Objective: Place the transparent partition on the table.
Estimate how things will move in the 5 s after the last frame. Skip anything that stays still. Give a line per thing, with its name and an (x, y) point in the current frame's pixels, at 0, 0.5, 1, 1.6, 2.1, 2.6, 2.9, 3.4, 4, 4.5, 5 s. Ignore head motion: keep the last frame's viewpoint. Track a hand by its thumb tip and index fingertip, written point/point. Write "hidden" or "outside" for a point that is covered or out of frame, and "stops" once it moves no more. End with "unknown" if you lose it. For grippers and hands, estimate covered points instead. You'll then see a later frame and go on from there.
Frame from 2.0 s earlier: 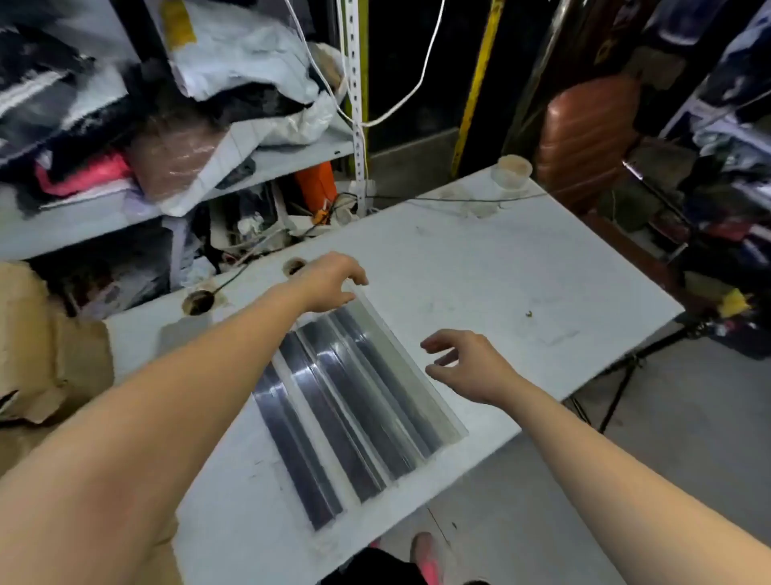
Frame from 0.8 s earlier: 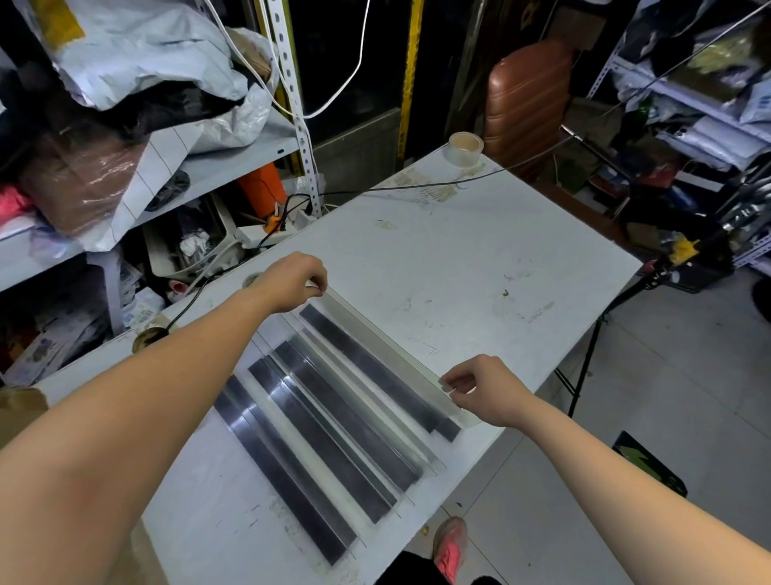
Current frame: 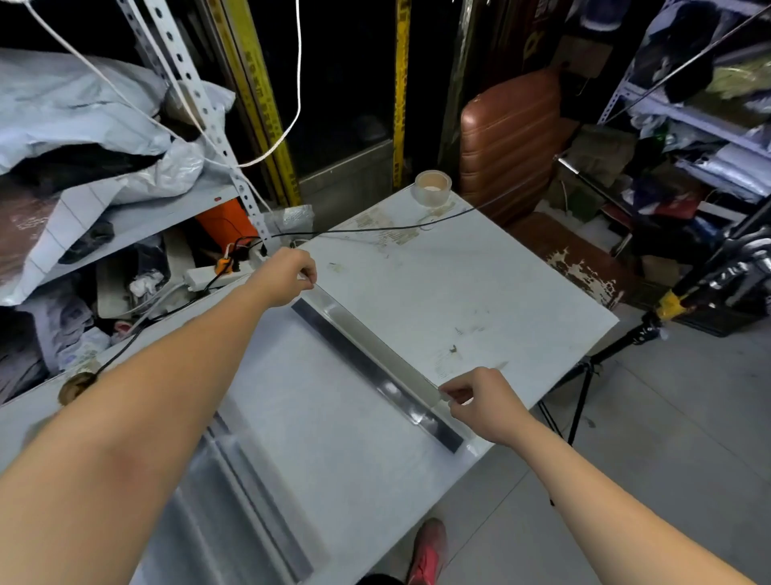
transparent partition with black strip: (383, 368) (439, 326) (455, 298) (462, 289) stops
transparent partition with black strip: (265, 501) (265, 501) (265, 501) (265, 501) (265, 501) (265, 501) (265, 501) (265, 501) (265, 501) (265, 501) (260, 481)
left hand: (309, 284)/(311, 285) (370, 251)/(371, 251) (391, 224)/(395, 224) (405, 212)/(408, 209) (404, 213)/(410, 207) (391, 211)/(385, 193) (348, 238)/(335, 225) (195, 394)/(175, 356) (168, 434)/(171, 399) (196, 412)/(209, 400) (193, 416)/(197, 415)
right hand: (463, 404)/(445, 403) (512, 363)/(495, 364) (529, 339)/(516, 330) (537, 332)/(525, 323) (537, 332)/(525, 322) (523, 314)/(522, 292) (479, 304)/(474, 275) (361, 390)/(347, 346) (265, 485)/(264, 444) (289, 513)/(285, 485) (308, 542)/(294, 518)

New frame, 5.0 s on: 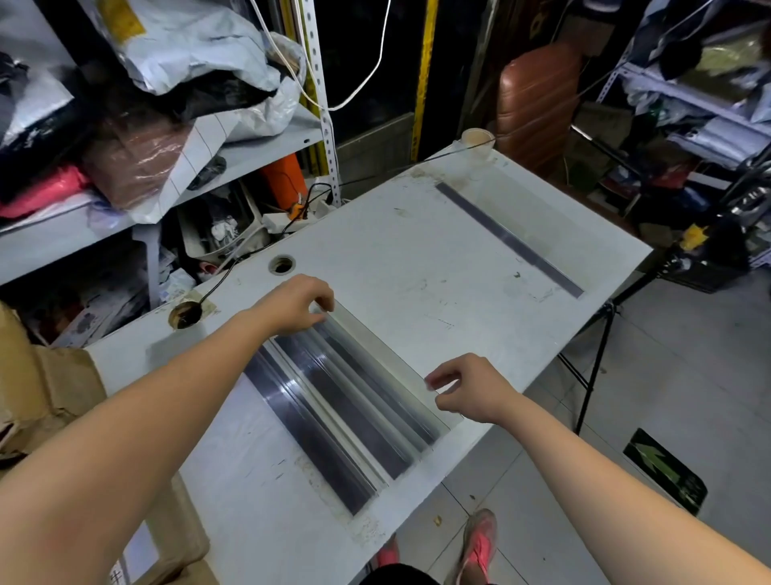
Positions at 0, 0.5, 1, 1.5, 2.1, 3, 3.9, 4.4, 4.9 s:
transparent partition with black strip: (379, 374) (377, 363) (428, 320) (450, 291) (448, 278) (458, 276) stops
left hand: (323, 317)/(328, 315) (326, 297)/(330, 296) (369, 248)/(370, 245) (399, 214)/(400, 212) (396, 201)/(398, 199) (401, 201)/(404, 199) (401, 199)/(403, 187) (363, 203)/(358, 195) (310, 290)/(299, 267)
right hand: (447, 401)/(429, 387) (463, 391)/(445, 380) (511, 349)/(490, 340) (533, 320)/(518, 311) (527, 319)/(513, 310) (545, 317)/(530, 309) (536, 312)/(529, 294) (506, 289)/(498, 262) (436, 311)/(422, 276)

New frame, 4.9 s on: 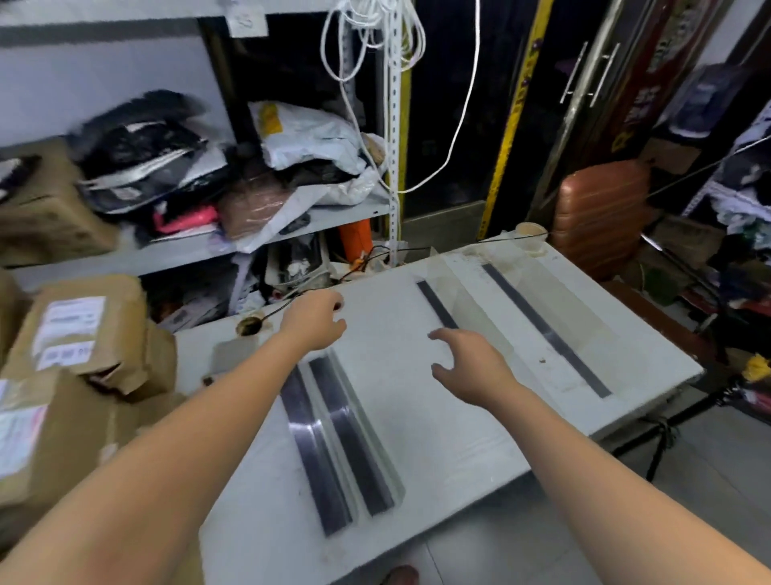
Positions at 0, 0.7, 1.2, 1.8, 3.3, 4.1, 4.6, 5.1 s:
transparent partition with black strip: (355, 428) (355, 428) (362, 432) (362, 421) (394, 397) (400, 399) stops
left hand: (340, 324)/(338, 305) (323, 382)/(335, 359) (325, 378)/(332, 378) (322, 351)/(325, 354) (359, 309)/(363, 311) (365, 308)/(369, 307) (368, 309)/(373, 309) (364, 310)/(377, 292)
right hand: (433, 363)/(430, 331) (386, 433)/(386, 402) (395, 450)/(386, 433) (409, 454)/(405, 447) (447, 458)/(436, 453) (450, 457)/(442, 444) (452, 460)/(443, 447) (447, 455)/(444, 440)

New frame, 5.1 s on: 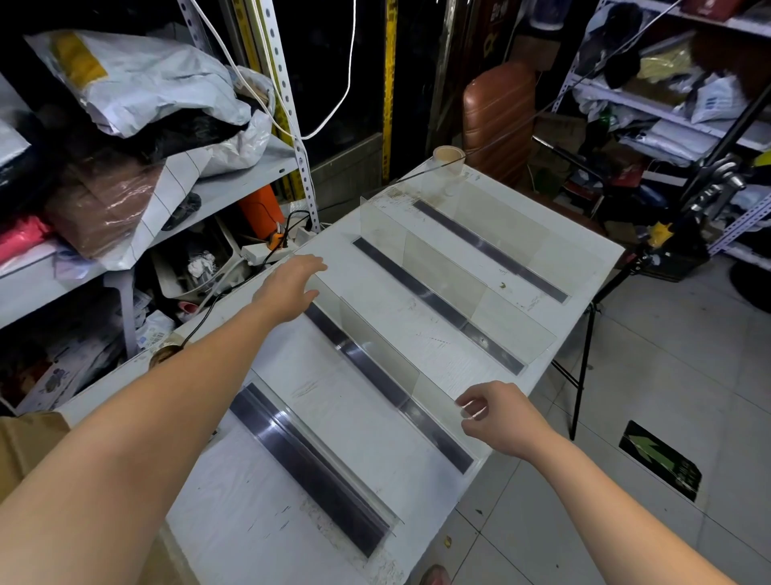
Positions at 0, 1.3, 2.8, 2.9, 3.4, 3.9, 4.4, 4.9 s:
transparent partition with black strip: (392, 376) (374, 372) stops
transparent partition with black strip: (313, 464) (328, 466) (312, 451) (311, 452) (311, 447) (312, 454) (307, 453) (303, 457)
left hand: (313, 294)/(321, 268) (271, 459)/(270, 426) (227, 388)/(231, 390) (220, 385)/(226, 386) (217, 366)/(221, 367) (220, 360)/(225, 361) (214, 360)/(219, 362) (212, 362)/(217, 363)
right hand: (469, 421)/(457, 406) (331, 466)/(311, 429) (365, 482)/(337, 458) (364, 486)/(335, 462) (368, 490)/(337, 465) (370, 506)/(338, 479) (369, 506)/(338, 478) (364, 512)/(332, 482)

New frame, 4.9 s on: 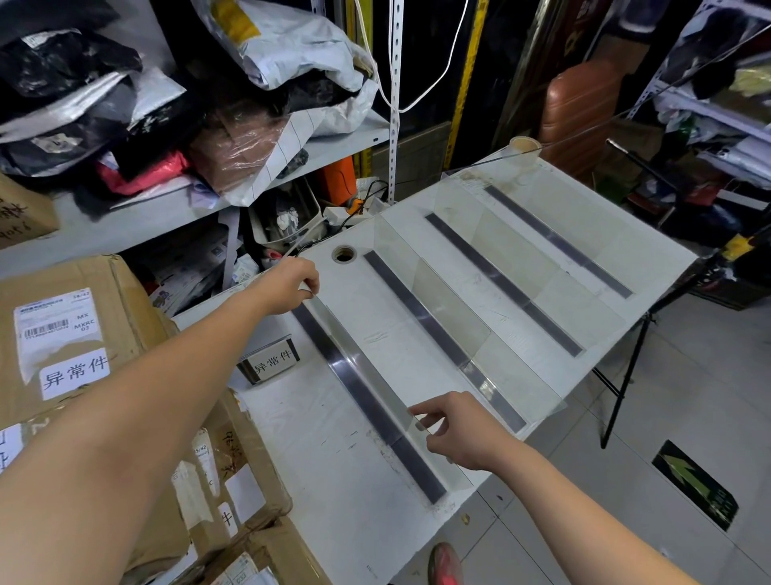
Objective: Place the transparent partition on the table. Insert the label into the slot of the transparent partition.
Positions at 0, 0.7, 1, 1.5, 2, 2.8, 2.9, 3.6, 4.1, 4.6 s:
clear label holder reading 异常件: (270, 361) (270, 361) (270, 361) (270, 361) (270, 361) (270, 361) (270, 361) (266, 362) (263, 331) (273, 296)
left hand: (306, 297)/(311, 298) (305, 298)/(309, 299) (305, 299)/(309, 298) (302, 300)/(306, 301) (293, 301)/(296, 279) (270, 383)/(249, 357) (272, 383)/(255, 362) (247, 384)/(238, 368) (243, 376)/(239, 362) (249, 370)/(255, 356)
right hand: (437, 436)/(407, 409) (435, 440)/(404, 413) (433, 442)/(403, 414) (431, 445)/(401, 419) (414, 437)/(407, 405) (368, 365)/(345, 345) (352, 361)/(330, 342) (285, 343)/(276, 344) (280, 310)/(273, 316) (286, 277)/(269, 275)

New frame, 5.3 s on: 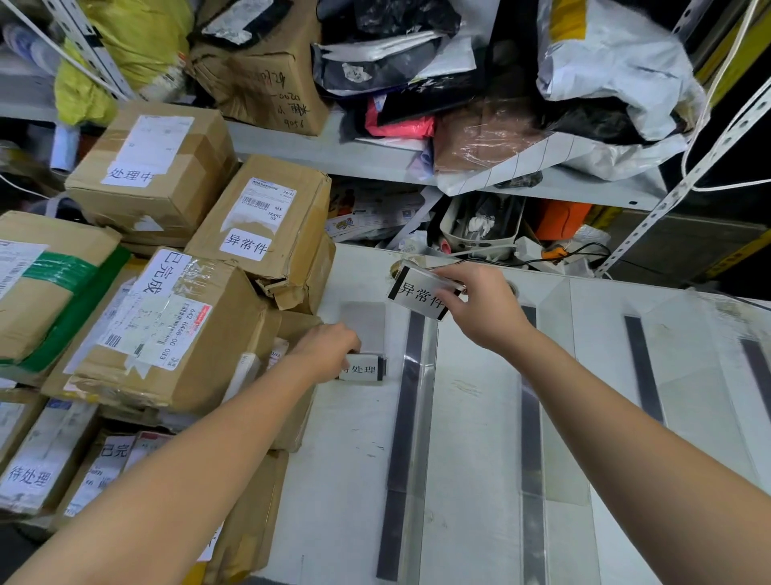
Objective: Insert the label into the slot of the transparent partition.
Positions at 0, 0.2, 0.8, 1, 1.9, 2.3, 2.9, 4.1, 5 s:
clear label holder reading 异常件: (420, 293) (427, 299) (437, 318) (443, 319) (497, 313) (501, 319) (519, 339) outside (763, 373)
clear label holder reading 待处理: (360, 367) (358, 393) (341, 437) (350, 403) (387, 294) (378, 311) (385, 317) stops
left hand: (342, 363)/(347, 359) (341, 386)/(348, 377) (327, 428)/(335, 416) (332, 398)/(342, 390) (376, 292)/(380, 285) (364, 308)/(370, 301) (372, 311)/(377, 306) (646, 334)/(613, 286) (661, 336)/(636, 297)
right hand: (441, 288)/(436, 271) (450, 294)/(443, 275) (465, 314)/(453, 296) (471, 316)/(459, 296) (518, 309)/(510, 291) (524, 314)/(514, 299) (546, 336)/(536, 319) outside outside

